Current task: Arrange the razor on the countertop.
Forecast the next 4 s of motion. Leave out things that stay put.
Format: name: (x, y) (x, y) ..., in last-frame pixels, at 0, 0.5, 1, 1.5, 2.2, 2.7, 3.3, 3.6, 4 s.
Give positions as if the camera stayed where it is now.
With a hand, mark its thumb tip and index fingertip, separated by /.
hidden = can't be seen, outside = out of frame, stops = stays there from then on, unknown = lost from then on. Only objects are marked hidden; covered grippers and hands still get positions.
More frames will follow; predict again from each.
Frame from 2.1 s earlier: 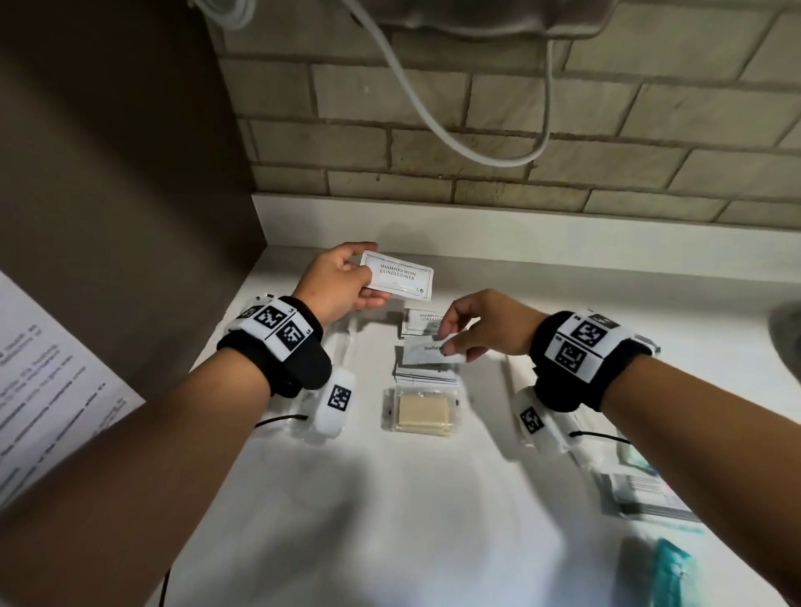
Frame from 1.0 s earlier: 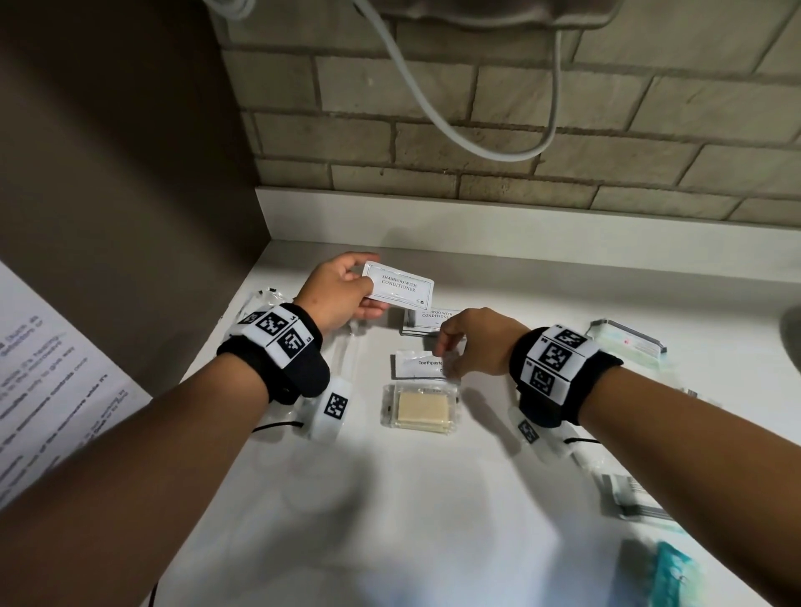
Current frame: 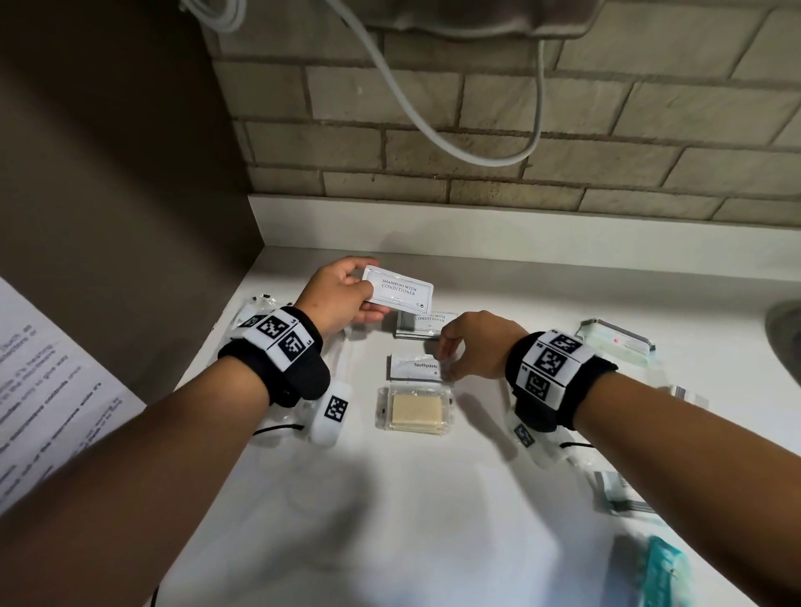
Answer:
white shampoo sachet: (398, 289) (403, 297) hidden hidden hidden (427, 320) stops
white comb in clear wrapper: hidden hidden (574, 387) (574, 387) (574, 387) (574, 387) (586, 387) (593, 370) (606, 316)
white comb in clear wrapper: hidden hidden (550, 402) (550, 402) (550, 402) (550, 402) (550, 402) (566, 389) (578, 388)
white comb in clear wrapper: hidden (528, 388) (528, 388) (528, 388) (528, 388) (527, 377) (527, 369) (538, 352) (538, 340)
right hand: (444, 381)/(441, 362) (472, 390)/(482, 375) unknown

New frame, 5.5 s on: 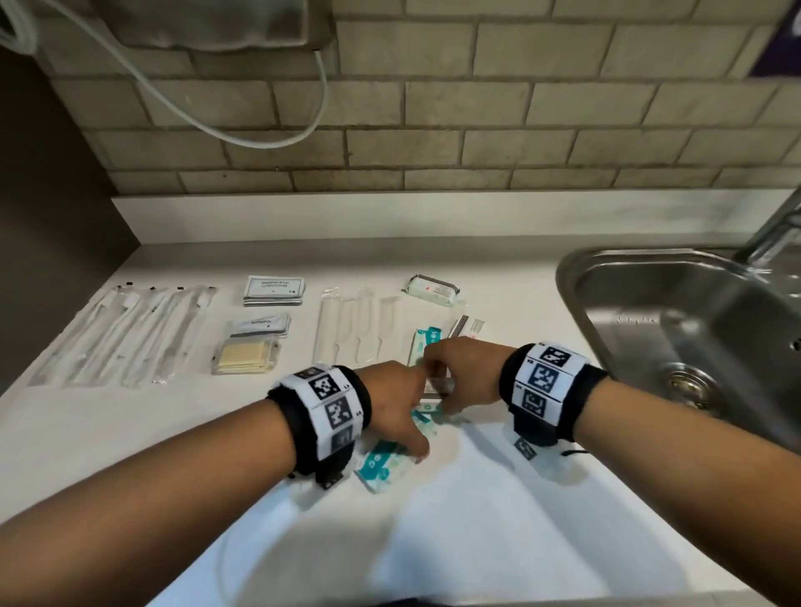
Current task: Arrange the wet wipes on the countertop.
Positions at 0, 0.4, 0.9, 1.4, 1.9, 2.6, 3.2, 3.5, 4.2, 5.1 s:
teal mini wipes pack: (425, 343) (425, 343) (425, 343) (425, 343) (425, 343) (425, 343) (432, 350) (430, 339) (465, 253) hidden
teal mini wipes pack: (466, 328) (466, 328) (466, 328) (466, 328) (466, 328) (463, 337) (478, 294) (502, 297) (522, 288) (510, 332)
teal mini wipes pack: (433, 397) (501, 337) (507, 343) (527, 365) (536, 354) (508, 367) stops
teal mini wipes pack: (392, 456) (464, 283) (479, 271) (510, 269) (501, 275) hidden hidden hidden (489, 299) hidden
left hand: (431, 452)/(421, 404) (466, 291)/(466, 261) (456, 289)/(466, 254) (521, 234)/(483, 266) (500, 243)/(482, 253) (451, 291)/(458, 286) (453, 364)/(439, 323) (437, 340)/(436, 306) (473, 249)/(469, 217) (440, 297)/(459, 283)
right hand: (440, 409)/(431, 377) (514, 312)/(519, 340) (510, 317)/(516, 320) (502, 335)/(505, 342) (513, 321)/(518, 333) (484, 317)/(455, 318) (492, 308)/(477, 284) (515, 316)/(512, 287) (521, 305)/(528, 270) (484, 318)/(472, 312)

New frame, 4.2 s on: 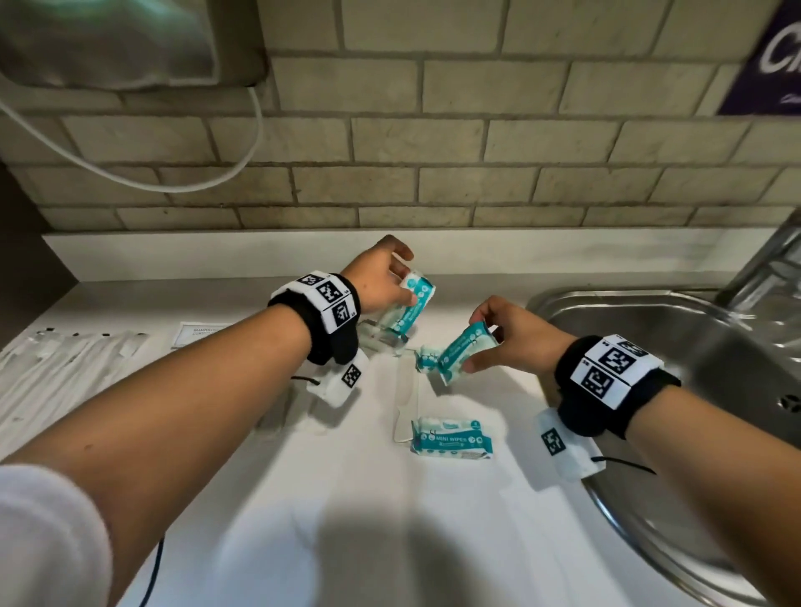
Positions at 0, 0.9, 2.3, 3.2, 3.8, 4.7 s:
teal mini wipes pack: (379, 335) (398, 343) (381, 329) (389, 392) (408, 452) (408, 452)
teal mini wipes pack: (409, 305) hidden (434, 339) (401, 337) (401, 340) (408, 340)
teal mini wipes pack: (466, 349) (455, 396) (448, 396) (452, 386) (438, 384) (424, 381)
teal mini wipes pack: (451, 438) (451, 438) (451, 437) (419, 409) (413, 407) (408, 413)
teal mini wipes pack: (429, 360) hidden (438, 361) (426, 358) (416, 361) (396, 360)
left hand: (414, 302)/(413, 266) (386, 350)/(410, 333) (386, 303)/(403, 284) (403, 386)/(400, 368) (414, 427)/(415, 386) (393, 334)/(400, 327)
right hand: (463, 369)/(473, 328) (427, 380)/(415, 372) (460, 441)/(440, 337) (411, 398)/(409, 344) (434, 380)/(419, 344) (427, 388)/(414, 371)

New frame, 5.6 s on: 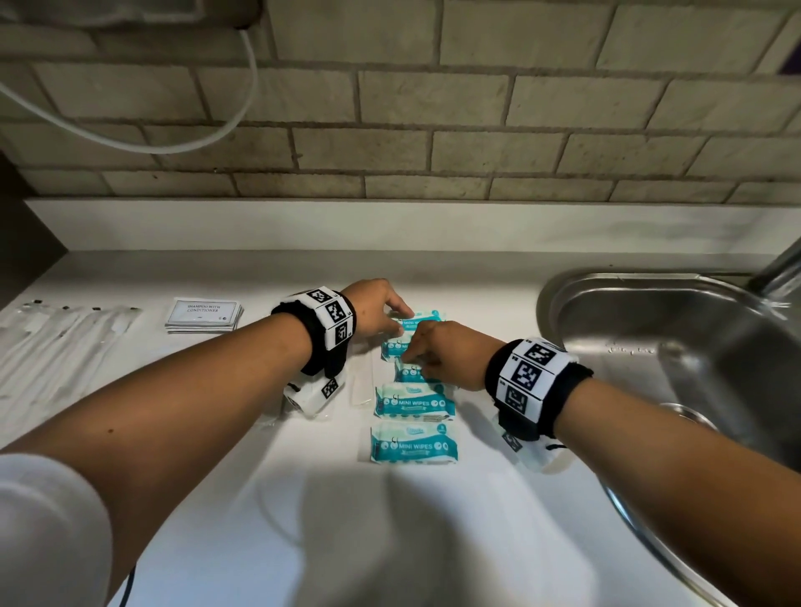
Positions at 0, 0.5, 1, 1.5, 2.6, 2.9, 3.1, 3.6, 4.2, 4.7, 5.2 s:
teal mini wipes pack: (413, 442) (413, 442) (413, 442) (411, 436) (412, 439) (412, 439) (412, 439) (412, 439) (412, 439) (412, 447) (411, 461)
teal mini wipes pack: (419, 370) (401, 370) (407, 381) (407, 381) (407, 381) (407, 381) (407, 381) (418, 383) (416, 388) (402, 384) (402, 384)
teal mini wipes pack: (398, 347) (411, 347) (424, 347) (423, 347) (413, 345) (416, 348) (416, 348) (415, 352) (415, 352) (426, 352) (425, 351)
left hand: (404, 330)/(410, 314) (401, 326)/(410, 314) (408, 363)/(417, 340) (408, 365)/(417, 344) (393, 328)/(392, 324) (400, 330)/(397, 328) (397, 331)/(395, 333) (391, 381)/(388, 375) (400, 372)/(390, 373) (410, 377)/(413, 339) (408, 373)/(409, 341)
right hand: (426, 365)/(417, 364) (406, 365)/(385, 353) (405, 448)/(395, 410) (406, 431)/(396, 399) (436, 348)/(447, 337) (438, 351)/(450, 341) (437, 350)/(450, 331) (441, 363)/(444, 338) (421, 385)/(425, 359) (407, 460)/(400, 422) (409, 455)/(403, 416)

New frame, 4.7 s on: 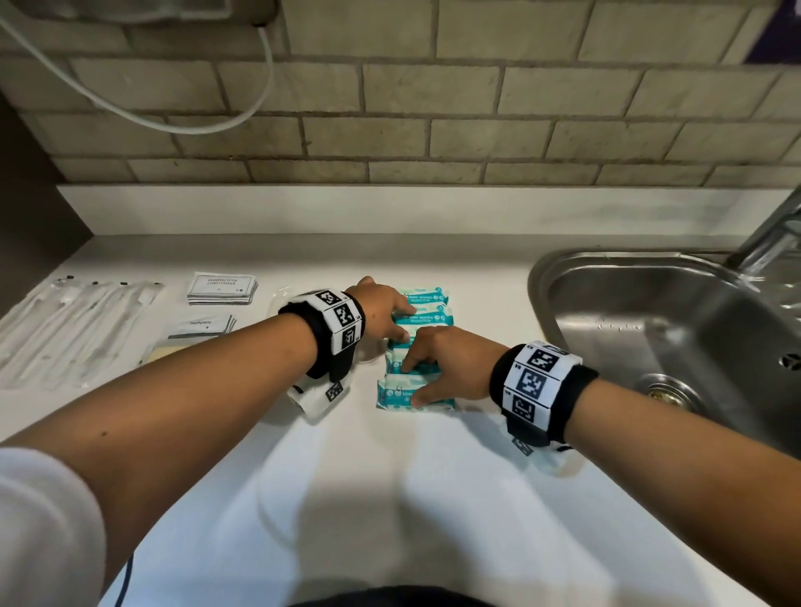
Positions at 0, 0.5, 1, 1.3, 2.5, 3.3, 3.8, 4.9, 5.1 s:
teal mini wipes pack: (413, 393) (412, 393) (358, 385) (304, 377) stops
white comb in clear wrapper: hidden hidden (363, 314) (363, 314) (344, 318) (336, 319) stops
white comb in clear wrapper: hidden hidden (340, 318) (340, 318) (340, 318) (327, 316) (325, 311) (318, 308) (316, 309)
left hand: (411, 339)/(414, 307) (409, 334)/(410, 309) (273, 347)/(284, 329) (261, 381)/(268, 359) (296, 384)/(298, 369) (331, 377)/(344, 362) (342, 365)/(337, 351) (340, 364)/(332, 354) (340, 364)/(330, 355)
right hand: (409, 403)/(403, 374) (410, 399)/(405, 369) (311, 372)/(315, 356) (278, 388)/(285, 346) (321, 378)/(329, 350) (359, 366)/(365, 355) (364, 356)/(370, 347) stops

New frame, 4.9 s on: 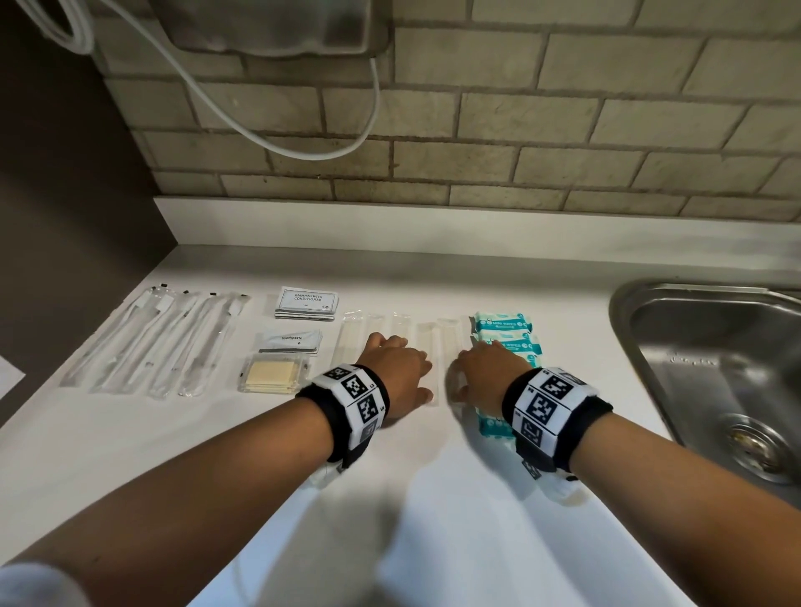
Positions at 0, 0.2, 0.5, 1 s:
white comb in clear wrapper: (402, 329) (402, 330) (402, 329) (398, 357)
left hand: (434, 389)/(420, 378) (434, 389)/(419, 379) (435, 389)/(420, 376) (385, 362)/(385, 349)
right hand: (457, 383)/(460, 375) (455, 383)/(460, 374) (454, 387)/(460, 378) (412, 370)/(411, 359)

